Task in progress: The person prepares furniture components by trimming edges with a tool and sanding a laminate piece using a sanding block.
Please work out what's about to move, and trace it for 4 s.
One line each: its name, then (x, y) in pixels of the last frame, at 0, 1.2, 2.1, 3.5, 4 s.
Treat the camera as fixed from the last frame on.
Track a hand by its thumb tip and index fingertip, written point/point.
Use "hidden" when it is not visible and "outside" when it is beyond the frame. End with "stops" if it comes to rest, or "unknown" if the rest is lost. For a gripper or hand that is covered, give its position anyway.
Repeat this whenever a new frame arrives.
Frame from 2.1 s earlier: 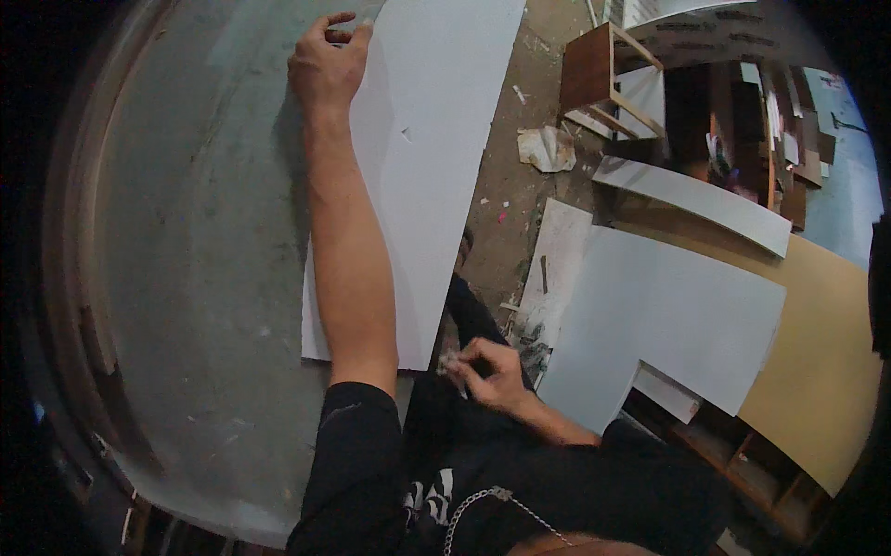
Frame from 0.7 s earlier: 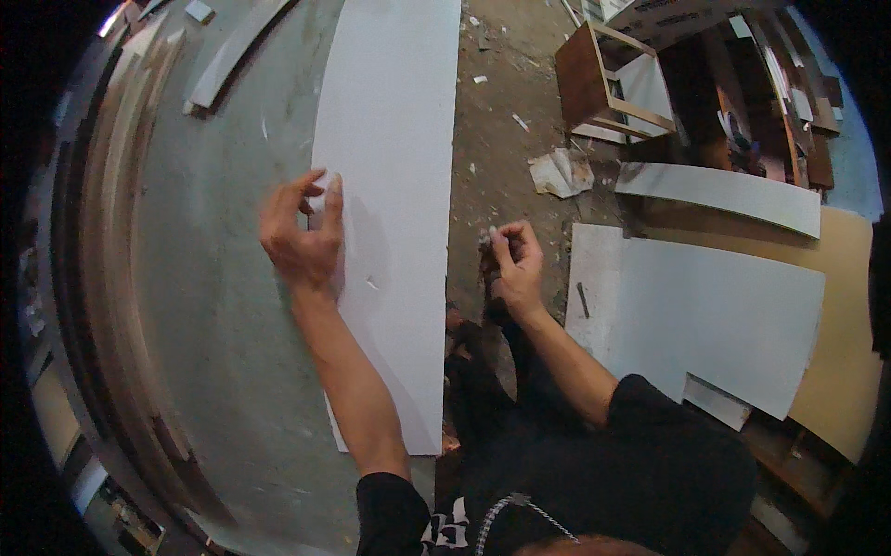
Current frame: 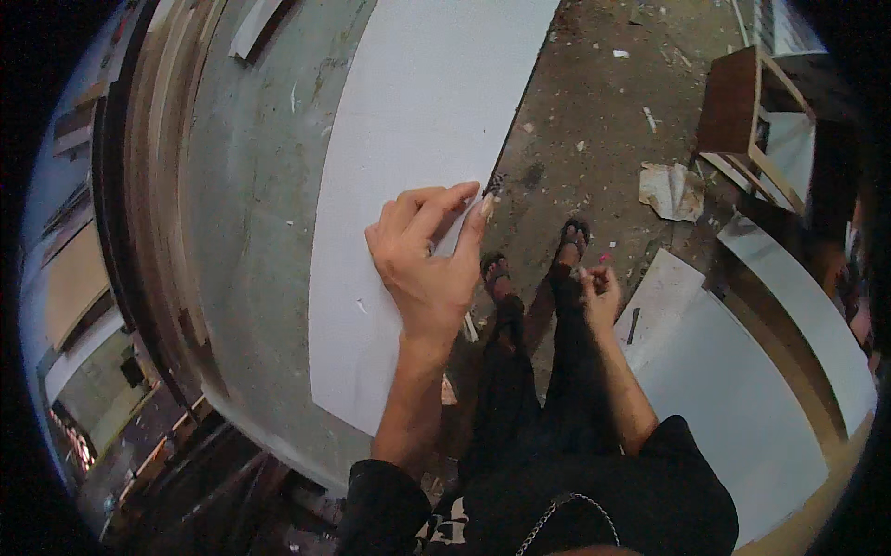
small crumpled sanding pad: (583, 278) (617, 249) (626, 250) (601, 277) (624, 263)
left hand: (484, 205)/(468, 191) (469, 219)/(465, 213) (473, 204)/(461, 204) (460, 296)/(452, 290) (450, 291)/(442, 296)
right hand: (582, 270)/(587, 274) (623, 238)/(625, 243) (632, 243)/(636, 249) (605, 263)/(609, 269) (628, 249)/(631, 253)

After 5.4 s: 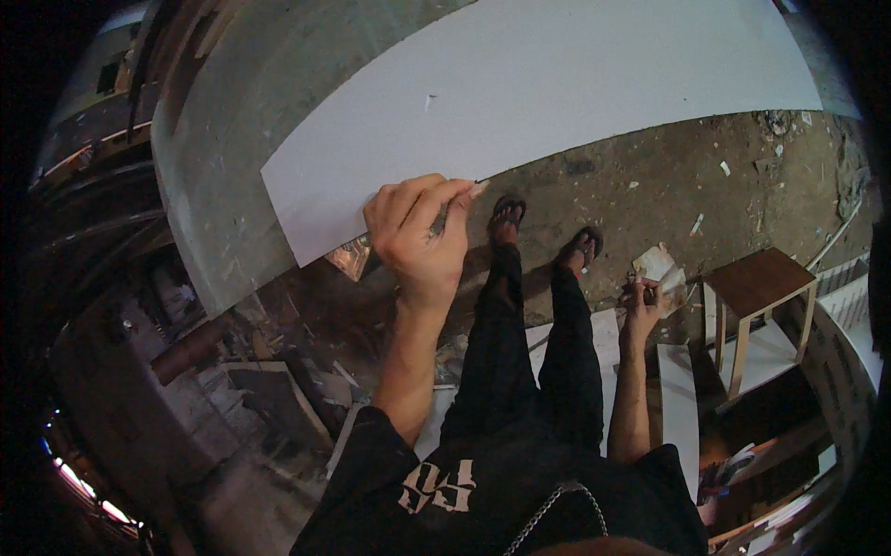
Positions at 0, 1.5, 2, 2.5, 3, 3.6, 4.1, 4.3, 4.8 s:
left hand: (469, 193)/(463, 187) (471, 196)/(460, 186) (466, 193)/(456, 188) (456, 205)/(445, 193) (452, 199)/(457, 191) (457, 195)/(451, 189) (450, 204)/(436, 195) (463, 199)/(453, 183) (456, 191)/(451, 185)

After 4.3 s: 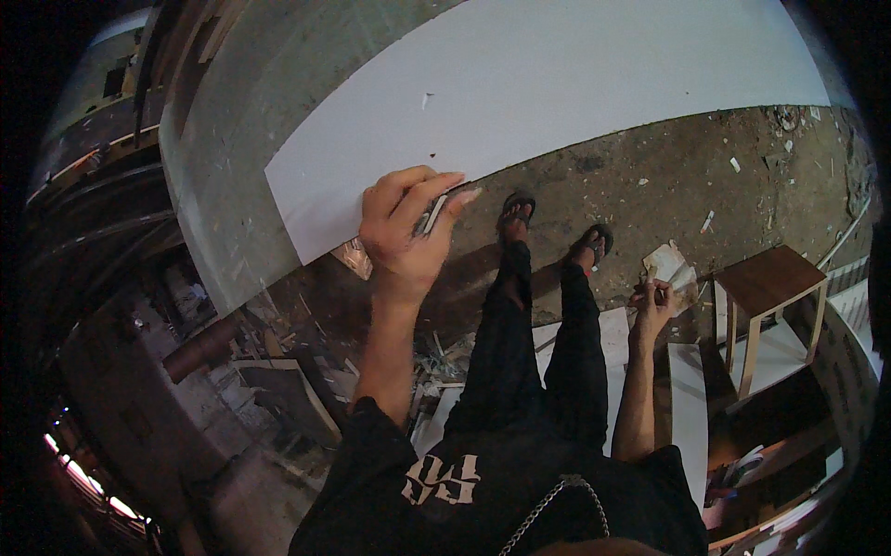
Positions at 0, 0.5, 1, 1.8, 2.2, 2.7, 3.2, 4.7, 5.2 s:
left hand: (465, 197)/(454, 181) (458, 189)/(453, 183) (456, 193)/(442, 193) (456, 200)/(451, 189) (459, 194)/(448, 188) (458, 189)/(446, 186) (451, 218)/(438, 210) (445, 217)/(437, 215) (445, 197)/(443, 187)

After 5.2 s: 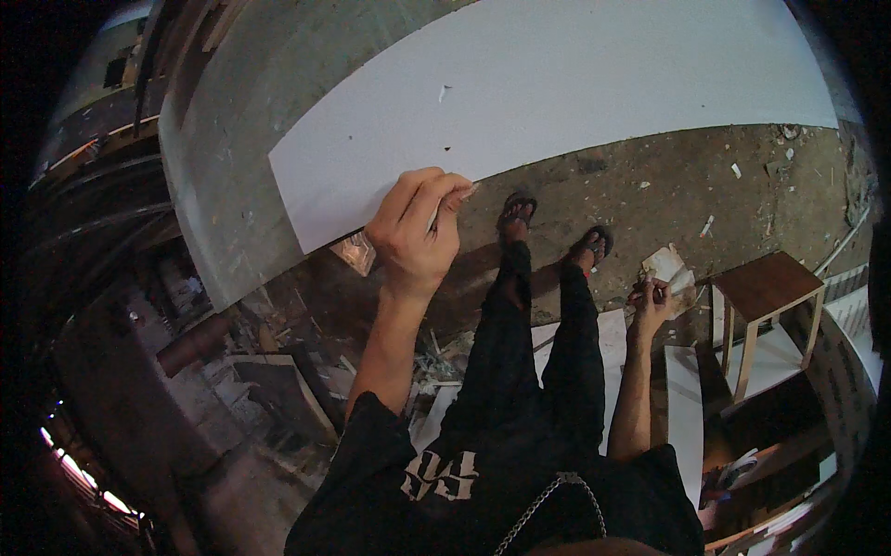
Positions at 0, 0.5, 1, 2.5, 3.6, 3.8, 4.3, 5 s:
long white laminate board: (571, 71) (571, 71) (532, 91) (568, 122) (614, 101) (608, 100) (604, 82) (628, 64)
small crumpled sanding pad: (642, 284) (645, 276) (566, 172) (510, 202) (631, 159) (786, 187) (760, 76) (817, 88)
left hand: (459, 193)/(459, 183) (394, 157)/(355, 126) (384, 154)/(336, 111) (585, 46)/outside outside outside (503, 0)/outside (513, 45)/(509, 2)
right hand: (650, 276)/(649, 283) (652, 272)/(653, 274) (573, 169)/(584, 160) (522, 205)/(522, 212) (642, 187)/(647, 169) (800, 190)/(794, 189) (766, 79)/(766, 80) (828, 98)/(829, 100)

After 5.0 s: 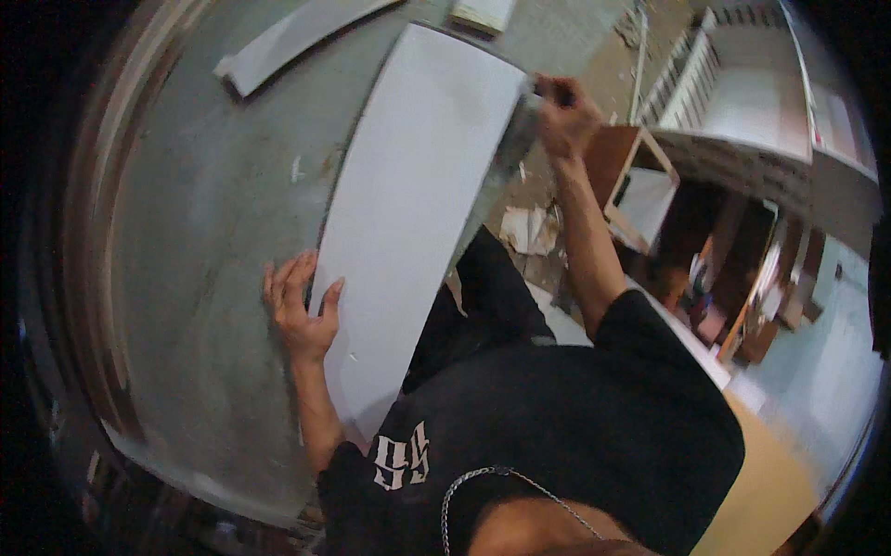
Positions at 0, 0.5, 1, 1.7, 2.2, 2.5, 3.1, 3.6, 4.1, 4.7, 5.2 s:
long white laminate board: (397, 222) (388, 222) (394, 222) (393, 250) (382, 267) (378, 268) (376, 294) (366, 283) (378, 284) (386, 271) (376, 267)
small crumpled sanding pad: (533, 86) (419, 44) (419, 50) (387, 106) (378, 116) (377, 116) (388, 97) (325, 226) (334, 191) (331, 261) (329, 250)
left hand: (337, 283)/(313, 259) (446, 223)/(368, 206) (417, 189)/(345, 228) (419, 184)/(352, 221) (421, 181)/(353, 212) (418, 177)/(348, 211) (421, 177)/(354, 214) (416, 169)/(356, 190) (487, 171)/(394, 151) (487, 181)/(419, 143) (481, 208)/(424, 158)
right hand: (546, 87)/(548, 86) (429, 45)/(420, 40) (424, 42)/(413, 43) (403, 94)/(384, 100) (386, 105)/(384, 103) (385, 94)/(380, 104) (389, 96)/(389, 96) (327, 225)/(320, 218) (330, 185)/(328, 193) (325, 250)/(322, 260) (320, 239)/(321, 247)

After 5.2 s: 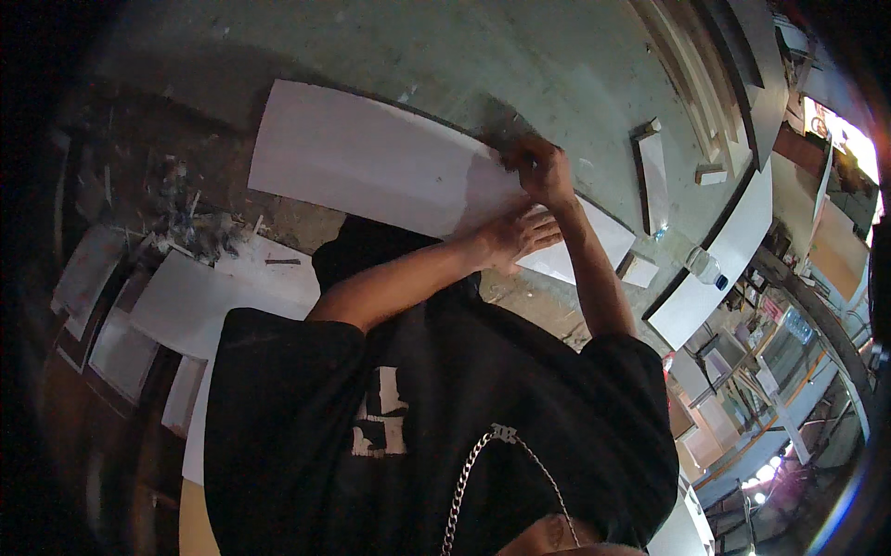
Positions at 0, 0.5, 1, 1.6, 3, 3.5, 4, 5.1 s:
long white laminate board: (452, 181) (451, 177) (452, 185) (444, 183) (444, 182) (433, 175) (423, 172) (421, 172)
small crumpled sanding pad: (507, 160) (526, 165) (524, 167) (485, 153) (462, 143) (446, 135) (442, 130) (424, 116)
left hand: (516, 272)/(559, 236) (510, 259)/(541, 229) (337, 117)/(277, 87) (331, 118)/(279, 89) (337, 116)/(286, 86) (343, 113)/(291, 79) (346, 111)/(296, 77) (349, 110)/(296, 73)
right hand: (519, 156)/(510, 153) (536, 163)/(532, 159) (526, 163)/(528, 162) (496, 160)/(493, 155) (469, 141)/(470, 140) (458, 124)/(456, 127) (447, 122)/(443, 126) (438, 108)/(431, 112)

